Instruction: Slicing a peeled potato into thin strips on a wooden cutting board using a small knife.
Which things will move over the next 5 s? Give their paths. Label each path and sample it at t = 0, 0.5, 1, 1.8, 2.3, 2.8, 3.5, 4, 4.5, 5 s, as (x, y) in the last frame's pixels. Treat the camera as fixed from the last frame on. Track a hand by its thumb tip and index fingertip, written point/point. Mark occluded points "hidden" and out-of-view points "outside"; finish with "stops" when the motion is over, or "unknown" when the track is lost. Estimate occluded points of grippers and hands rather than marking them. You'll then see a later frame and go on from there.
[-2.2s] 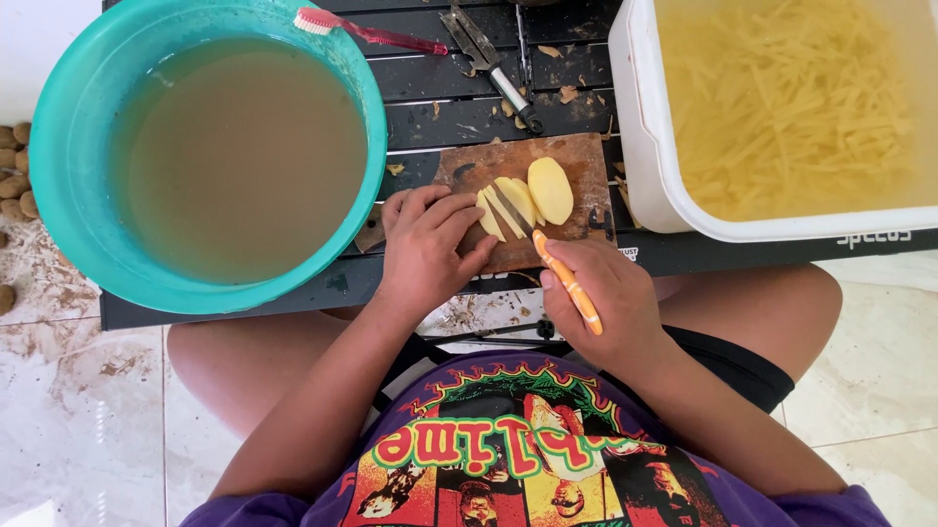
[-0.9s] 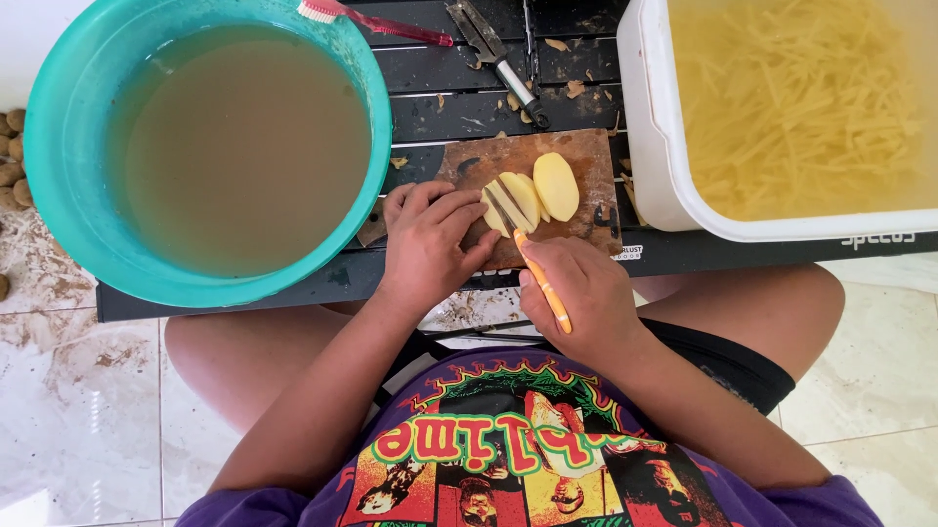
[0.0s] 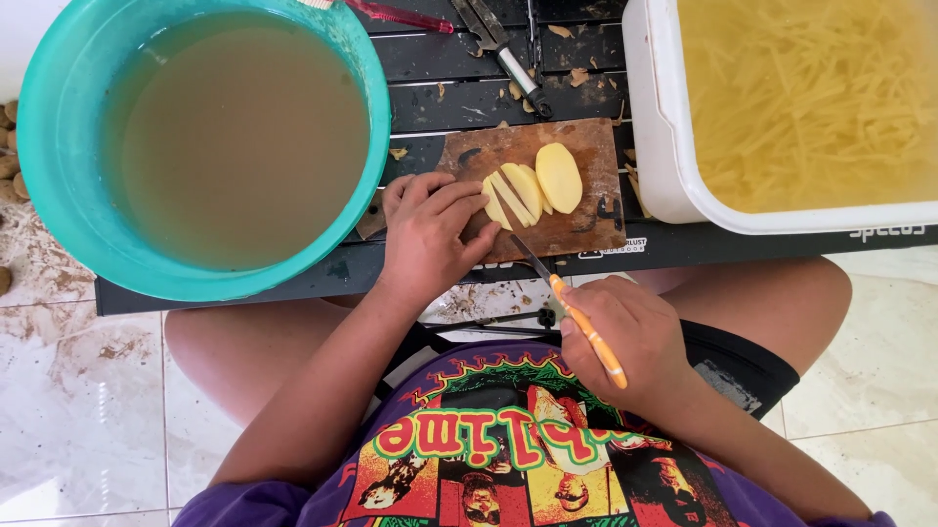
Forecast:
small knife with orange handle: (563, 296) (575, 275) (550, 260) (523, 240) (528, 259) (546, 282) (555, 267) (529, 247) (550, 246) (555, 226)
right hand: (562, 323)/(560, 301) (582, 295)/(580, 267) (547, 283)/(549, 252) (517, 260)/(517, 226) (524, 282)/(524, 255) (546, 309)/(547, 287) (558, 289)/(559, 261) (528, 275)/(531, 241) (553, 304)/(563, 250) (587, 281)/(577, 238)

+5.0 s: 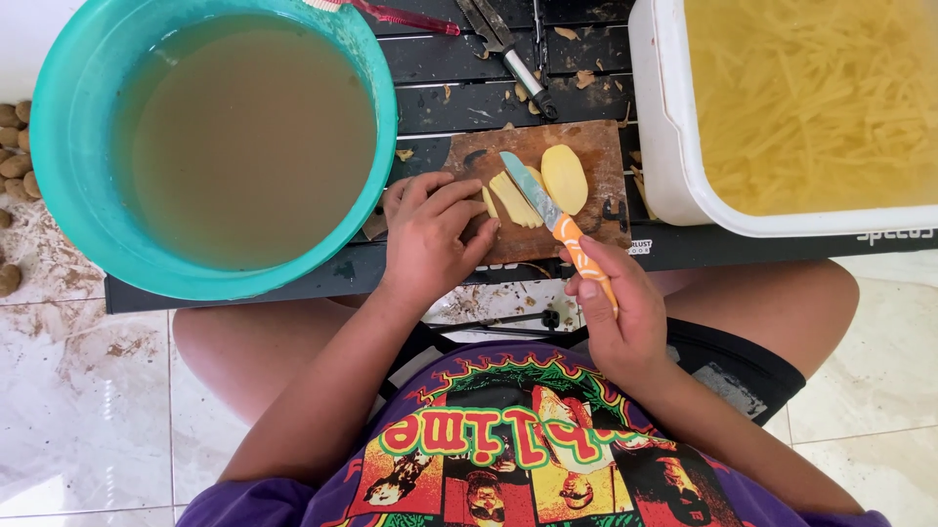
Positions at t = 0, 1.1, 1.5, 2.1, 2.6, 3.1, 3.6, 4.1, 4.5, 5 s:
small knife with orange handle: (561, 228) (539, 247) (552, 247) (525, 251) (522, 250) (522, 251) (520, 251) (515, 242) (511, 241) (525, 243)
left hand: (494, 214)/(486, 208) (494, 213)/(485, 206) (493, 211)/(488, 206) (493, 210)/(489, 205) (492, 210)/(488, 205) (489, 211)/(487, 205) (488, 211)/(487, 205) (491, 210)/(489, 207) (487, 212)/(484, 209) (484, 213)/(473, 193)
right hand: (593, 283)/(583, 240) (563, 282)/(564, 245) (573, 281)/(573, 242) (529, 277)/(528, 233) (527, 274)/(522, 232) (526, 274)/(521, 230) (525, 276)/(519, 235) (522, 272)/(515, 233) (518, 265)/(512, 229) (550, 277)/(524, 244)

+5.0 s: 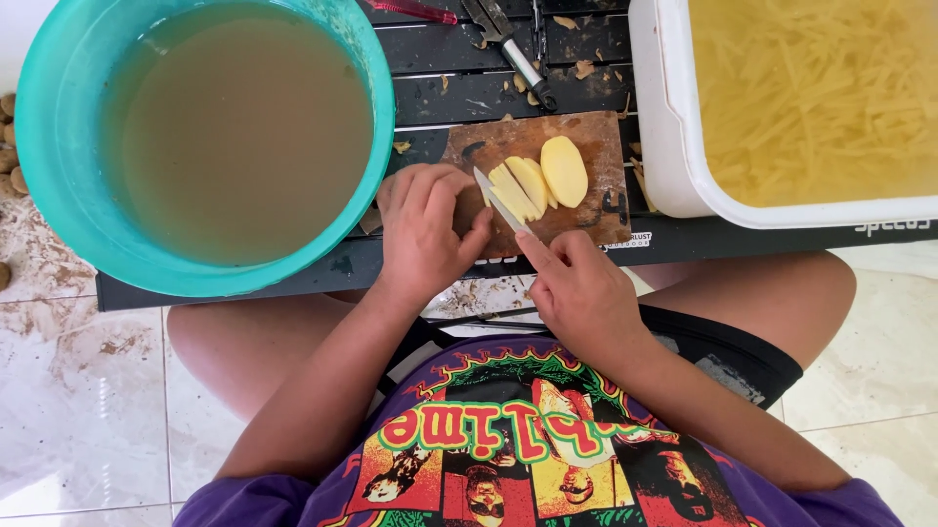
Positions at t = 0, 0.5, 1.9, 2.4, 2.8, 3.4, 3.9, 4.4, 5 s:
small knife with orange handle: (525, 236) (527, 244) (593, 240) (604, 228) (586, 214) (591, 217) (725, 217) outside (844, 205)
bunch of potato strips: (510, 193) (510, 193) (510, 193) (505, 199) (502, 201) (509, 209) (626, 182) hidden hidden
left hand: (483, 206)/(471, 185) (494, 227)/(491, 181) (503, 227)/(491, 194) (490, 216)/(489, 191) (486, 214)/(485, 188) (489, 228)/(485, 193) (483, 224)/(478, 189) (485, 222)/(482, 192) (515, 187)/(524, 175)
right hand: (550, 269)/(524, 236) (534, 263)/(526, 233) (606, 272)/(604, 240) (626, 247)/(621, 221) (612, 234)/(605, 202) (626, 236)/(613, 201) (778, 259)/(770, 210) outside (856, 253)/(897, 214)

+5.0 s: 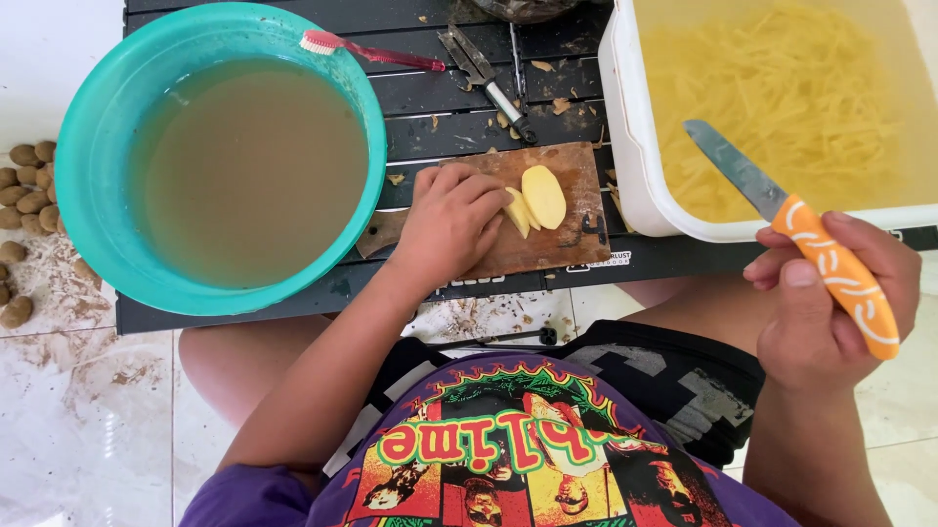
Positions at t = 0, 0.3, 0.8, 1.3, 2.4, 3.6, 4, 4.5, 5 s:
small knife with orange handle: (787, 217) (742, 228) (549, 294) (539, 322) (570, 277) (511, 231) (520, 245) (542, 278) (555, 277)
peeled potato slice: (514, 211) (515, 217) (515, 217) (513, 215) (483, 216) stops
left hand: (500, 211)/(507, 200) (501, 201)/(502, 202) (507, 200)/(498, 198) (501, 197)/(494, 196) (470, 211)/(464, 218) (483, 233)/(474, 217) stops
right hand: (801, 260)/(833, 224) (758, 267)/(781, 233) (559, 324)/(548, 299) (560, 345)/(540, 323) (579, 320)/(578, 281) (508, 246)/(502, 220) (515, 260)/(511, 234) (541, 299)/(535, 275) (557, 295)/(555, 273)

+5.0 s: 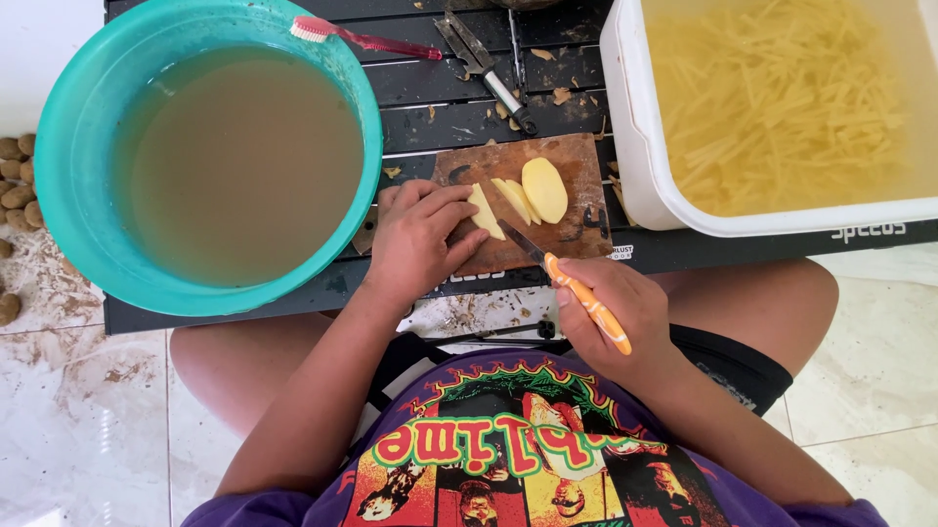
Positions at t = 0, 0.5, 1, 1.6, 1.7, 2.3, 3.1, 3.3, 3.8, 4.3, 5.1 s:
small knife with orange handle: (558, 274) (567, 266) (556, 258) (517, 221) (512, 220) (520, 244) (549, 259) (556, 253) (510, 224) (504, 221) (527, 275)
right hand: (561, 292)/(558, 269) (569, 277)/(568, 255) (563, 277)/(562, 253) (518, 238)/(514, 216) (512, 238)/(507, 213) (519, 258)/(513, 237) (553, 269)/(550, 246) (560, 261)/(559, 241) (510, 239)/(506, 214) (500, 235)/(500, 215) (524, 296)/(524, 281)

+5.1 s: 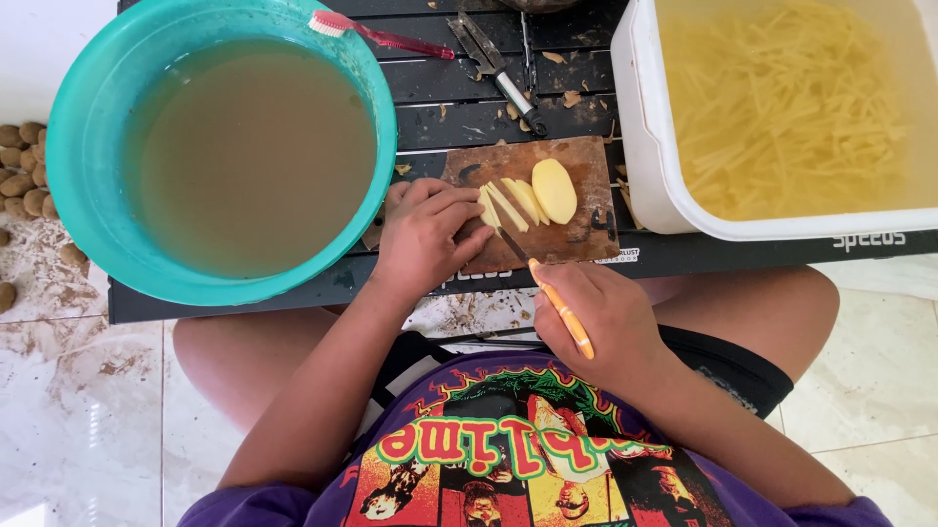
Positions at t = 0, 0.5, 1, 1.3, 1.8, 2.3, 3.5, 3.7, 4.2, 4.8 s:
small knife with orange handle: (538, 274) (556, 256) (551, 250) (536, 240) (514, 236) (531, 275) (516, 233) (517, 232) (517, 235) (522, 255)
right hand: (535, 295)/(534, 280) (562, 270)/(559, 248) (552, 262)/(552, 240) (534, 257)/(537, 229) (508, 249)/(509, 230) (526, 298)/(525, 278) (511, 249)/(514, 229) (512, 247)/(513, 227) (512, 247)/(513, 229) (517, 271)/(517, 250)

